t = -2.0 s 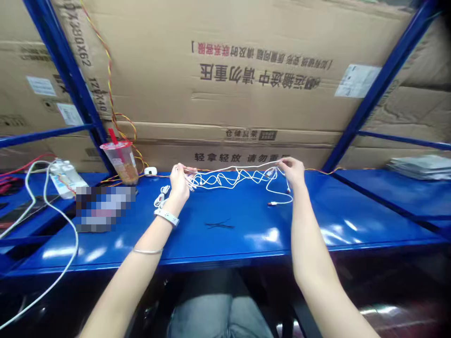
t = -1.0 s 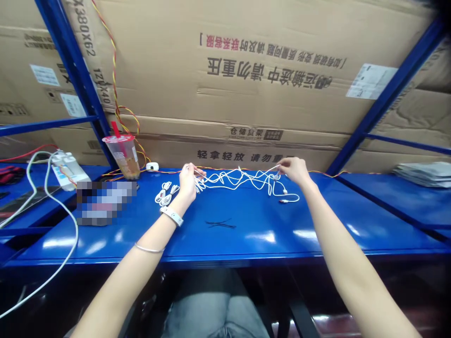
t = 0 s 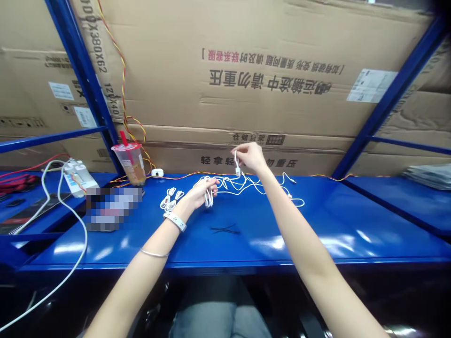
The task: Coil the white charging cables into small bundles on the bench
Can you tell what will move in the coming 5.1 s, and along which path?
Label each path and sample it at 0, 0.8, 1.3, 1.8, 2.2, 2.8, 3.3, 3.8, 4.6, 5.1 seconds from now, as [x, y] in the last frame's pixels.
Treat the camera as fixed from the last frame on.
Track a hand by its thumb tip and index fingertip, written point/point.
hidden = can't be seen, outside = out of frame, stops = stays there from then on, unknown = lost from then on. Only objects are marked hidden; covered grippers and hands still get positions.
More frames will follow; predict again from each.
white charging cable: [209, 194] [211, 193] [211, 196] [213, 187] [215, 185] [220, 187] [208, 174] [204, 173] [226, 183] [236, 191]
black twist tie: [226, 228] [226, 228] [226, 228] [226, 228] [226, 228] [226, 228] [228, 226] [231, 213] [224, 191] [226, 189]
left hand: [219, 179]/[218, 184] [224, 182]/[217, 180] [226, 190]/[224, 183] [225, 191]/[224, 193] [226, 188]/[220, 194] [224, 189]/[225, 195] [212, 179]/[209, 183] [209, 178]/[206, 181] [229, 187]/[225, 194] [233, 193]/[230, 201]
right hand: [234, 155]/[231, 155] [219, 183]/[216, 178] [216, 186]/[212, 182] [219, 184]/[218, 176] [215, 177]/[217, 181] [218, 176]/[223, 182] [236, 226]/[234, 221] [233, 213]/[235, 216] [224, 190]/[225, 193] [236, 184]/[230, 172]

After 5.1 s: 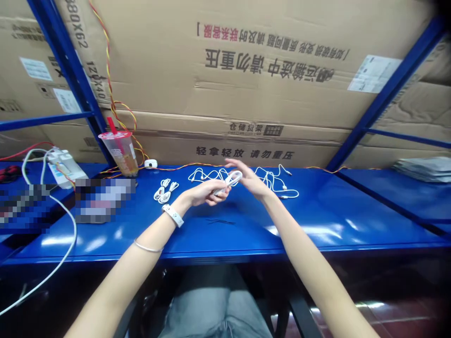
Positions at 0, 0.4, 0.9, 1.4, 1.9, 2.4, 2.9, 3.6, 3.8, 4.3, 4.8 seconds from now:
white charging cable: [232, 181] [224, 174] [226, 176] [226, 175] [226, 175] [226, 177] [226, 179] [221, 176] [222, 177] [224, 176] [222, 170]
left hand: [230, 184]/[226, 192] [223, 176]/[220, 185] [222, 184]/[221, 185] [219, 182]/[217, 180] [222, 181]/[217, 180] [224, 182]/[221, 191] [224, 187]/[223, 185] [223, 182]/[219, 176] [222, 184]/[223, 174] [225, 185]/[225, 181] [222, 172]/[224, 176]
right hand: [232, 175]/[226, 162] [227, 179]/[222, 184] [225, 184]/[224, 191] [224, 183]/[224, 190] [222, 180]/[223, 188] [226, 182]/[225, 177] [223, 180]/[225, 182] [223, 179]/[223, 180] [224, 176]/[222, 183] [228, 174]/[223, 180] [228, 175]/[226, 169]

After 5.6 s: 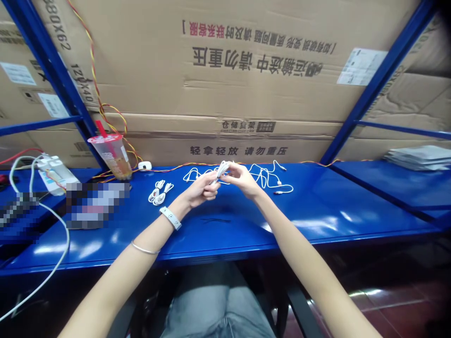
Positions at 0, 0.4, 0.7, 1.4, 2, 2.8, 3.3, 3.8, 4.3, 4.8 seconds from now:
white charging cable: [221, 172] [221, 172] [220, 174] [221, 177] [186, 161] hidden hidden hidden hidden [169, 192]
white charging cable: [258, 178] [258, 178] [258, 178] [258, 178] [258, 178] [258, 178] [258, 178] [241, 173] [216, 180] [210, 186]
left hand: [220, 175]/[223, 178] [220, 175]/[224, 177] [222, 174]/[227, 178] [225, 178]/[228, 186] [188, 158]/[193, 163] [179, 191]/[175, 192] [192, 178]/[190, 179] [195, 180]/[196, 180] [195, 168]/[196, 171] [215, 174]/[213, 175]
right hand: [221, 178]/[218, 173] [221, 178]/[220, 173] [222, 176]/[221, 173] [223, 178]/[230, 179] [226, 171]/[226, 173] [222, 170]/[216, 166] [217, 169]/[217, 170] [213, 162]/[210, 163] [220, 166]/[214, 167] [211, 168]/[209, 165]

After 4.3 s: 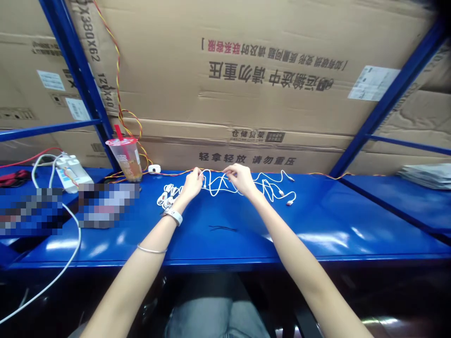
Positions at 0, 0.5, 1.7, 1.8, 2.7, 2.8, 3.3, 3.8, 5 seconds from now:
white charging cable: [233, 189] [228, 195] [227, 193] [227, 193] [219, 179] [216, 179] [181, 169] [186, 166] [216, 183]
left hand: [204, 174]/[204, 177] [224, 181]/[222, 182] [206, 169]/[211, 175] [205, 168]/[209, 174] [222, 170]/[222, 174] [221, 169]/[221, 171] [177, 150]/[181, 165] [196, 156]/[194, 162] [226, 187]/[219, 193]
right hand: [229, 173]/[223, 174] [221, 175]/[218, 172] [234, 190]/[233, 188] [239, 191]/[239, 191] [230, 169]/[230, 176] [220, 170]/[222, 180] [214, 177]/[212, 173] [211, 182]/[209, 180] [217, 171]/[220, 176]

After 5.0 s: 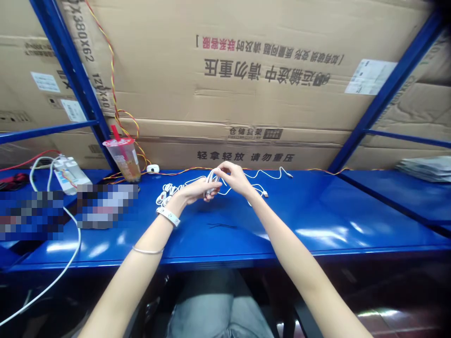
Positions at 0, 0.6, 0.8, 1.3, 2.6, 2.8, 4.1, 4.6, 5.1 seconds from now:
white charging cable: [211, 180] [220, 180] [221, 180] [206, 165] [212, 170] [216, 171] [229, 179] [221, 175] [222, 177]
black twist tie: hidden hidden hidden [226, 225] [222, 176] [217, 176] hidden hidden hidden
left hand: [224, 185]/[217, 191] [227, 184]/[224, 186] [226, 184]/[223, 185] [209, 171]/[207, 176] [218, 172]/[214, 180] [221, 171]/[218, 180] [227, 182]/[221, 192] [222, 175]/[219, 184] [223, 184]/[219, 185]
right hand: [215, 169]/[218, 174] [218, 170]/[221, 177] [220, 169]/[221, 173] [236, 232]/[236, 225] [226, 177]/[228, 179] [217, 176]/[219, 179] [225, 179]/[217, 170] [225, 180]/[219, 182] [225, 186]/[222, 193]

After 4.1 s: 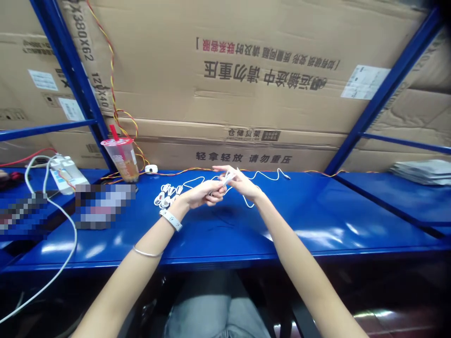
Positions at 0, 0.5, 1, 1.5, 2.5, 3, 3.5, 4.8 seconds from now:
left hand: [226, 182]/[219, 193] [220, 176]/[218, 184] [221, 185]/[218, 185] [220, 189]/[219, 190] [227, 187]/[228, 188] [219, 185]/[219, 185] [225, 187]/[220, 182] [227, 181]/[222, 181]
right hand: [223, 180]/[216, 170] [223, 181]/[217, 183] [223, 186]/[220, 193] [224, 192]/[224, 197] [221, 184]/[222, 184] [218, 181]/[222, 174] [221, 179]/[232, 179] [227, 170]/[236, 173]

